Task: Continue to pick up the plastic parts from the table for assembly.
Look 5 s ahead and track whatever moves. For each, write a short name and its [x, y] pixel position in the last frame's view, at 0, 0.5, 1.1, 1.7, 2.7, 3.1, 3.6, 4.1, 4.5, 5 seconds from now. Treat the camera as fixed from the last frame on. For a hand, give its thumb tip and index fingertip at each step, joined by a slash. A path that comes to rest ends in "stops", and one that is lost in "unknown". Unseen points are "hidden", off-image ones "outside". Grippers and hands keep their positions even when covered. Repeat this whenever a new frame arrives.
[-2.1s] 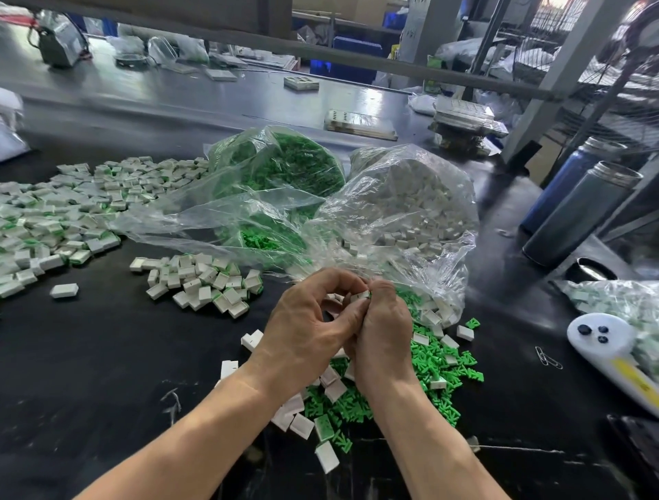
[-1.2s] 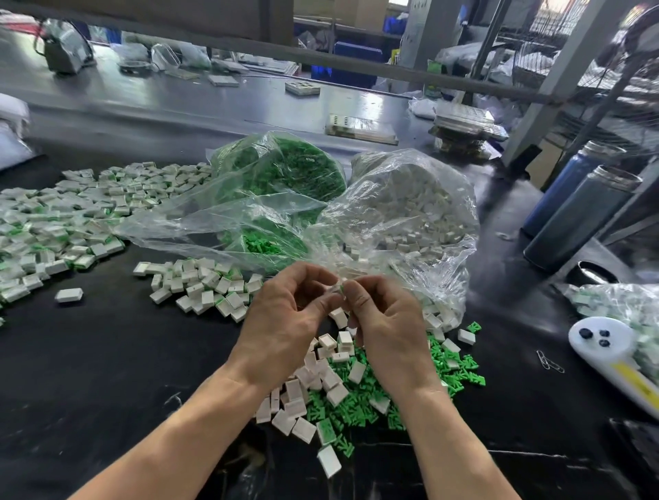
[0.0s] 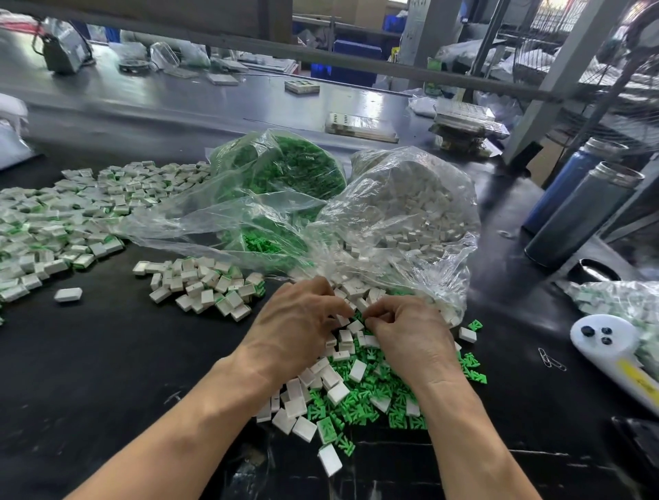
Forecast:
small white plastic housing: hidden hidden hidden [330, 294] [328, 276] [335, 280] [340, 288] [335, 298] stops
left hand: [342, 319]/[358, 304] [334, 306]/[334, 295] [326, 304]/[327, 295] [327, 297]/[331, 285] [327, 279]/[328, 261] [334, 278]/[336, 270] [338, 290]/[336, 283] [335, 299]/[335, 291] [335, 299]/[336, 290] [338, 294]/[339, 285]
right hand: [369, 314]/[362, 312] [368, 315]/[355, 307] [357, 321]/[361, 327] [362, 298]/[364, 306] [356, 281]/[351, 275] [354, 281]/[347, 280] [351, 284]/[352, 287] [341, 296]/[339, 302] [344, 295]/[341, 298] [347, 291]/[342, 297]

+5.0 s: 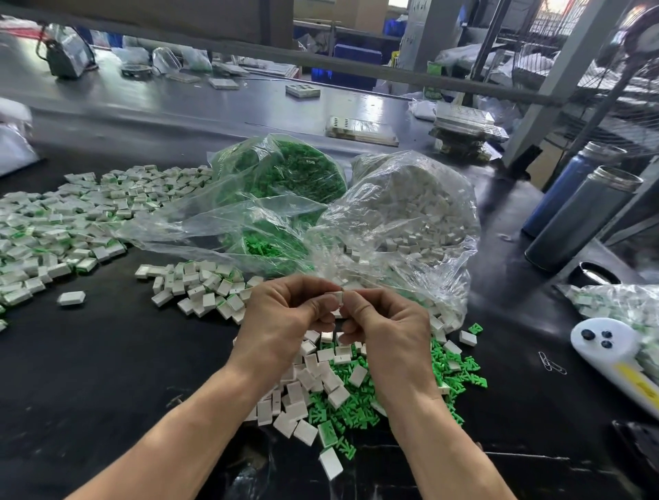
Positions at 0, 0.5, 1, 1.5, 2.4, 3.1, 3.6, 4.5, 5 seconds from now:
small white plastic housing: [337, 297] [336, 292] [333, 307] [329, 294] [362, 307] [360, 307] [358, 299] stops
small green plastic insert: hidden hidden hidden [342, 294] [368, 305] [368, 306] [368, 298] [371, 296] hidden
left hand: [339, 298]/[340, 289] [335, 300]/[340, 285] [329, 314]/[346, 300] [334, 301]/[337, 288] [366, 315]/[368, 306] [368, 314]/[367, 303] [364, 308]/[362, 296] [366, 304]/[365, 298] [365, 301]/[364, 297]
right hand: [347, 294]/[342, 300] [347, 299]/[341, 303] [337, 308]/[340, 319] [353, 287]/[340, 295] [376, 279]/[331, 285] [370, 278]/[332, 291] [370, 274]/[337, 300] [372, 279]/[339, 279] [374, 278]/[335, 275]

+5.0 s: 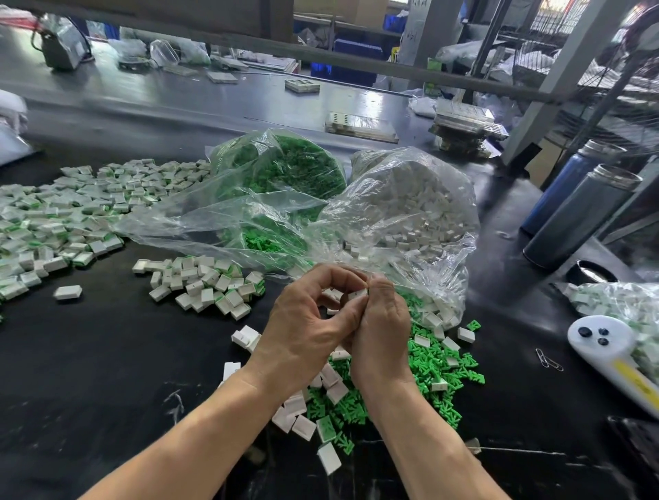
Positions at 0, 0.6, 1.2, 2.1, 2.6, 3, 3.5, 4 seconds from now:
small white plastic housing: [359, 294] [358, 294] [357, 296] [359, 292] [358, 291] [332, 281] [338, 283] hidden
small green plastic insert: hidden hidden [368, 294] [367, 290] [367, 289] [339, 279] [344, 281] hidden
left hand: [364, 297]/[363, 293] [365, 298]/[364, 294] [363, 302]/[362, 294] [364, 296]/[364, 293] [366, 295]/[363, 291] [339, 287]/[336, 279] [337, 289]/[336, 280] [281, 285]/[283, 285]
right hand: [373, 274]/[335, 271] [372, 274]/[332, 267] [368, 273]/[334, 281] [372, 279]/[330, 271] [373, 271]/[330, 273] [345, 280]/[341, 281] [343, 290]/[342, 293] [358, 285]/[354, 299]

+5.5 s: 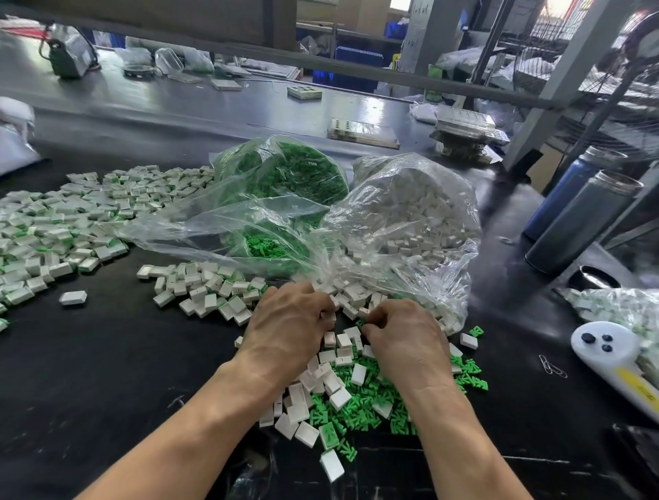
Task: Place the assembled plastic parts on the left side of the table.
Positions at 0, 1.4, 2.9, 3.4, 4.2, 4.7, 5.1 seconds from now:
small white plastic housing: hidden [331, 284] [333, 292] [333, 313] [336, 308] [337, 303] [358, 309]
small green plastic insert: hidden [354, 278] [341, 294] hidden hidden [346, 302] [368, 310]
left hand: [335, 308]/[335, 299] [335, 291]/[339, 278] [337, 298]/[339, 282] [325, 320]/[339, 309] [329, 313]/[339, 303] [336, 309]/[342, 300] [360, 316]/[362, 310]
right hand: [369, 318]/[367, 321] [357, 286]/[354, 278] [343, 302]/[342, 292] [344, 319]/[334, 314] [342, 311]/[339, 310] [360, 282]/[343, 305] [370, 277]/[331, 311]

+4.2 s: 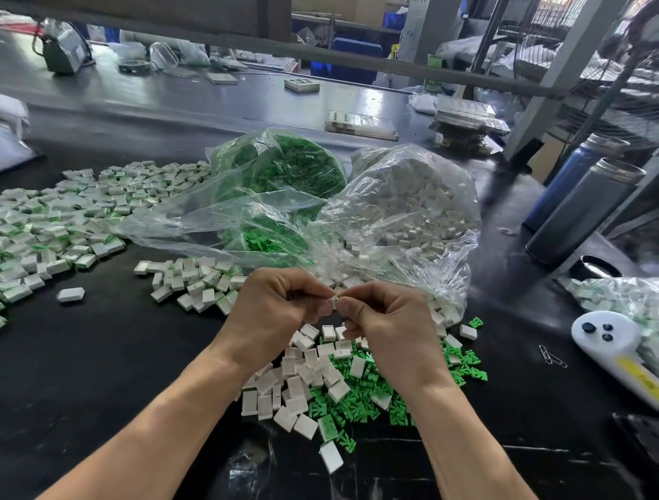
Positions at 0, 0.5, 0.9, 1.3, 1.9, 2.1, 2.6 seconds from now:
small white plastic housing: [334, 301] [335, 296] [355, 301] [359, 298] [362, 298] [361, 299] hidden
small green plastic insert: hidden [344, 295] [366, 302] [364, 297] [368, 297] [368, 298] hidden
left hand: [327, 306]/[336, 296] [333, 302]/[340, 292] [358, 308]/[359, 302] [360, 309]/[361, 303] [364, 308]/[365, 301] [363, 308]/[364, 303] [316, 291]/[313, 281]
right hand: [340, 304]/[336, 303] [357, 274]/[340, 297] [368, 269]/[328, 303] [372, 273]/[325, 283] [369, 276]/[327, 292] [371, 275]/[332, 284] [367, 269]/[349, 290]

